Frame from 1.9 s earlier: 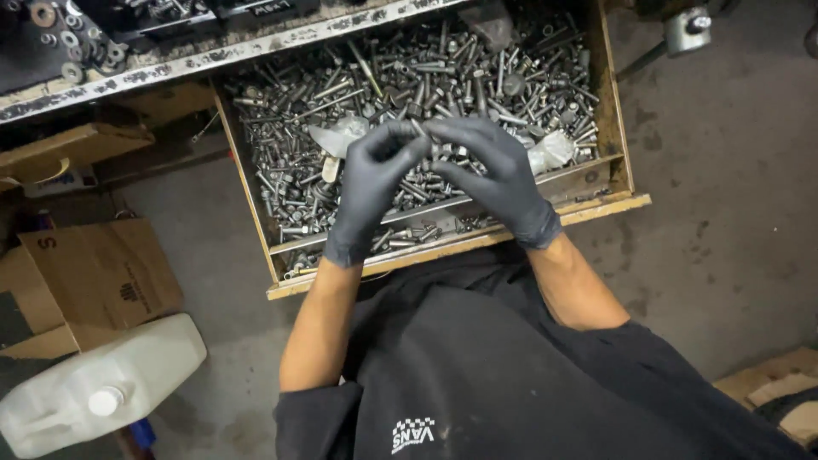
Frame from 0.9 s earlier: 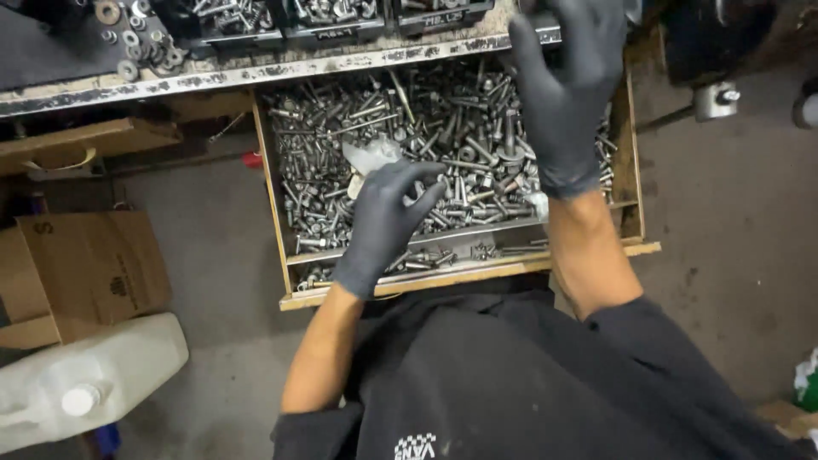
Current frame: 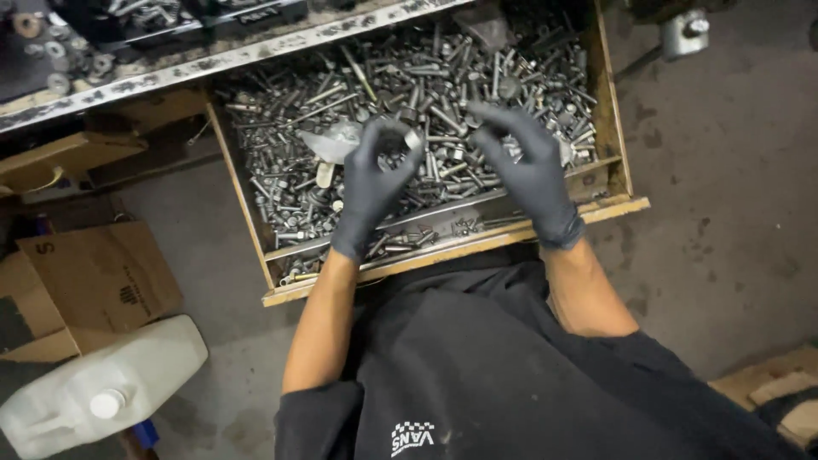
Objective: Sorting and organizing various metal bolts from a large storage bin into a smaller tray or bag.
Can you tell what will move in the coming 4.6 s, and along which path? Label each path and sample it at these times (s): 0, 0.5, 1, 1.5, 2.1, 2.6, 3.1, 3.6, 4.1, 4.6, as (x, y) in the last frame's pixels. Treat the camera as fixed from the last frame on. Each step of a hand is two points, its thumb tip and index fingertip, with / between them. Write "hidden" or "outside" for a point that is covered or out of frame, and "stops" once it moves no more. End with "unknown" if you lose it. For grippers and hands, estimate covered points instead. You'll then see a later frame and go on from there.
small shiny nut: (412, 139) (50, 98) hidden hidden hidden hidden hidden hidden hidden hidden
flat oblong metal plate with stud: (325, 174) (325, 174) (317, 172) (307, 170) (396, 175) (425, 184) (259, 168) (279, 195) (304, 186) (317, 190)
crumpled clear plastic bag of small parts: (332, 142) (332, 142) (332, 142) (337, 141) (377, 152) stops
left hand: (427, 147)/(410, 127) (59, 52)/(6, 35) (325, 167)/(312, 153) (303, 170)/(290, 153) (388, 159)/(387, 146) (411, 194)/(394, 163) (241, 170)/(238, 157) (269, 194)/(254, 175) (303, 199)/(280, 181) (316, 191)/(297, 192)
right hand: (471, 130)/(467, 104) (407, 164)/(395, 142) (436, 123)/(424, 101) (368, 177)/(360, 169) (402, 176)/(396, 138) (427, 174)/(421, 154) (391, 184)/(372, 165) (333, 222)/(310, 165) (325, 225)/(312, 171) (336, 215)/(319, 168)

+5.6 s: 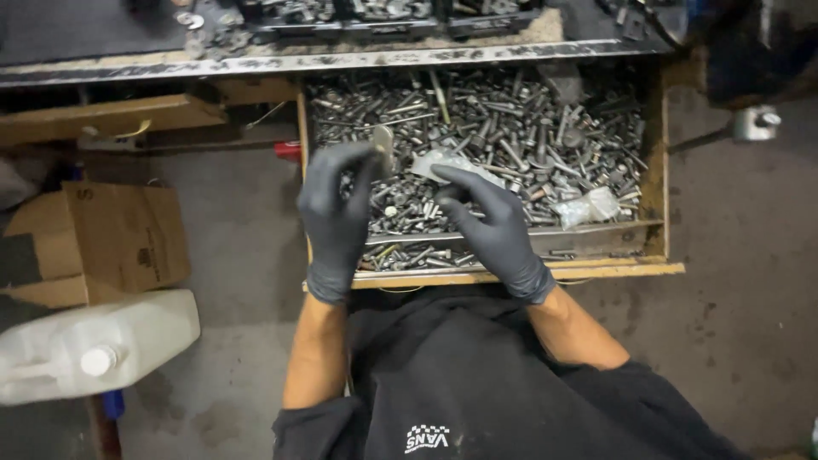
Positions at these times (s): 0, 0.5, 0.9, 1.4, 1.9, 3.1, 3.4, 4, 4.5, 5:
flat oblong metal plate with stud: (381, 149) (201, 7) hidden hidden hidden hidden hidden hidden hidden hidden
dark bolt with washer: hidden hidden hidden hidden hidden (404, 206) (406, 213) (407, 227) (416, 223) (419, 219)
silver flange bolt: hidden hidden hidden hidden hidden (448, 194) (436, 202) (426, 220) (429, 210) (461, 200)
left hand: (374, 152)/(370, 151) (182, 11)/outside (335, 184)/(319, 157) (397, 204)/(400, 182) (394, 196)/(391, 181) (401, 215)/(394, 199) (401, 219)/(395, 205) (415, 232)/(404, 217) (424, 225)/(415, 210) (419, 219)/(414, 204)
right hand: (439, 196)/(437, 172) (436, 193)/(431, 162) (458, 177)/(448, 153) (484, 203)/(475, 211) (431, 194)/(418, 178) (450, 196)/(433, 184) (445, 209)/(417, 192) (438, 223)/(411, 206) (431, 208)/(423, 206) (509, 175)/(435, 164)

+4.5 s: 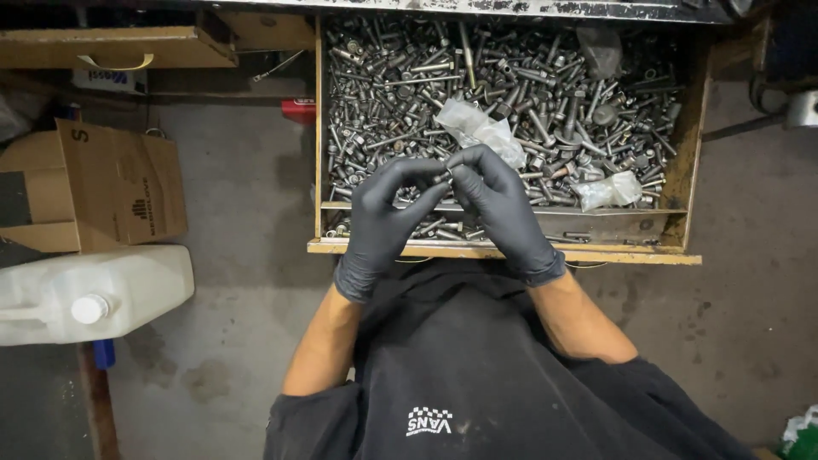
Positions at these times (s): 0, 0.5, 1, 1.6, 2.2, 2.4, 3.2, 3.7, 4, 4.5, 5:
dark bolt with washer: (442, 179) (447, 173) (465, 182) (463, 182) (462, 187) (460, 184) (443, 169) (436, 169) (442, 169) (469, 172) (502, 212)
silver flange bolt: (452, 170) (491, 159) (500, 158) (502, 157) (507, 156) (506, 155) (508, 158) (512, 166) (521, 173) hidden hidden
left hand: (449, 182)/(443, 164) (447, 174)/(443, 157) (459, 183)/(458, 175) (462, 190)/(457, 170) (461, 196)/(457, 185) (461, 196)/(450, 185) (432, 171)/(430, 158) (432, 173)/(430, 155) (438, 176)/(436, 159) (468, 181)/(464, 164) (494, 212)/(486, 198)
right hand: (456, 167)/(446, 165) (550, 134)/(465, 118) (581, 139)/(480, 112) (588, 141)/(483, 111) (593, 138)/(488, 109) (591, 136)/(490, 109) (509, 170)/(502, 116) (506, 184)/(507, 139) (527, 169)/(515, 156) (533, 202)/(535, 188) (506, 246)/(515, 212)

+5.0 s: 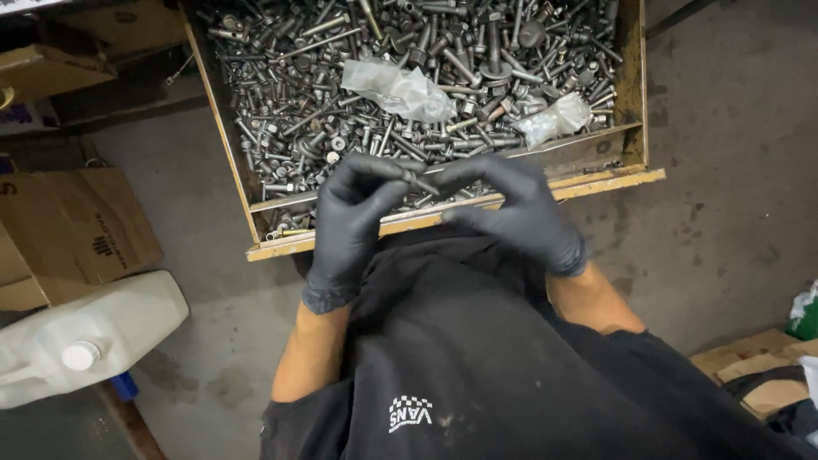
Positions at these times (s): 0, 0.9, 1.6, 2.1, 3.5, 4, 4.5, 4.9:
dark bolt with washer: (421, 183) (348, 101) hidden hidden hidden hidden hidden hidden
left hand: (411, 184)/(400, 170) (355, 107)/(339, 91) outside outside (414, 172)/(407, 116) (368, 111)/(362, 73) (375, 131)/(378, 108) (457, 187)/(453, 114)
right hand: (433, 218)/(433, 180) (445, 119)/(431, 89) (433, 107)/(417, 84) (445, 118)/(431, 96) (447, 108)/(419, 115) (438, 82)/(409, 87) (420, 87)/(406, 74) (446, 57)/(386, 46)

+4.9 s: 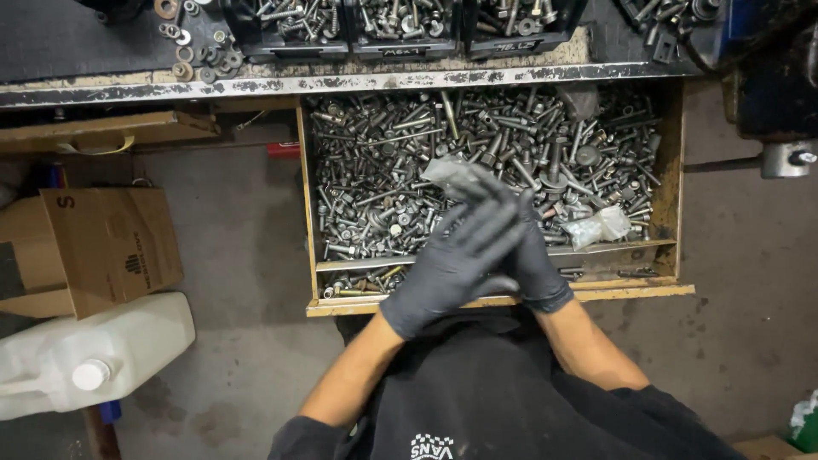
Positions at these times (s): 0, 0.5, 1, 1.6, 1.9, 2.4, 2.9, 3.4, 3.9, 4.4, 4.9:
crumpled clear plastic bag of small parts: (454, 175) (471, 181) (457, 182) (459, 192) (464, 199) (456, 197) (451, 200) (449, 205) (440, 186) (447, 207) (451, 207)
left hand: (522, 288)/(530, 229) (450, 194)/(447, 166) (453, 201)/(458, 173) (456, 188)/(456, 155) (459, 199)/(463, 160) (452, 192)/(452, 163) (441, 205)/(448, 184) (452, 209)/(443, 203) (444, 189)/(435, 172) (443, 210)/(435, 204) (449, 232)/(441, 210)
right hand: (533, 186)/(475, 162) (507, 201)/(465, 181) (464, 210)/(458, 176) (462, 180)/(458, 161) (462, 180)/(459, 162) (451, 186)/(453, 161) (471, 203)/(452, 175) (477, 200)/(457, 181) (471, 206)/(457, 182) (475, 222)/(460, 205) (474, 222)/(453, 197)

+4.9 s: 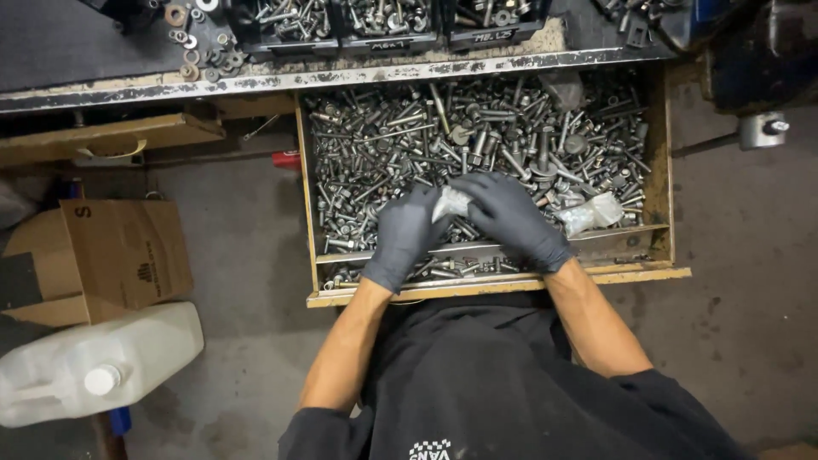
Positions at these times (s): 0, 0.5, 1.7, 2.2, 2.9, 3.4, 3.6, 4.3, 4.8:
crumpled clear plastic bag of small parts: (451, 203) (458, 194) (506, 194) (505, 210) (450, 230) (287, 212) (49, 114) hidden hidden
left hand: (447, 222)/(439, 201) (451, 209)/(452, 179) (492, 213)/(483, 171) (480, 219)/(472, 212) (428, 226)/(429, 219) (269, 220)/(262, 206) (34, 120)/outside (388, 181)/(386, 167) (439, 208)/(432, 195)
right hand: (470, 210)/(449, 186) (474, 214)/(462, 178) (539, 213)/(518, 191) (530, 236)/(530, 205) (472, 234)/(469, 178) (382, 244)/(372, 188) (408, 218)/(398, 178) (504, 192)/(485, 167) (466, 231)/(469, 193)

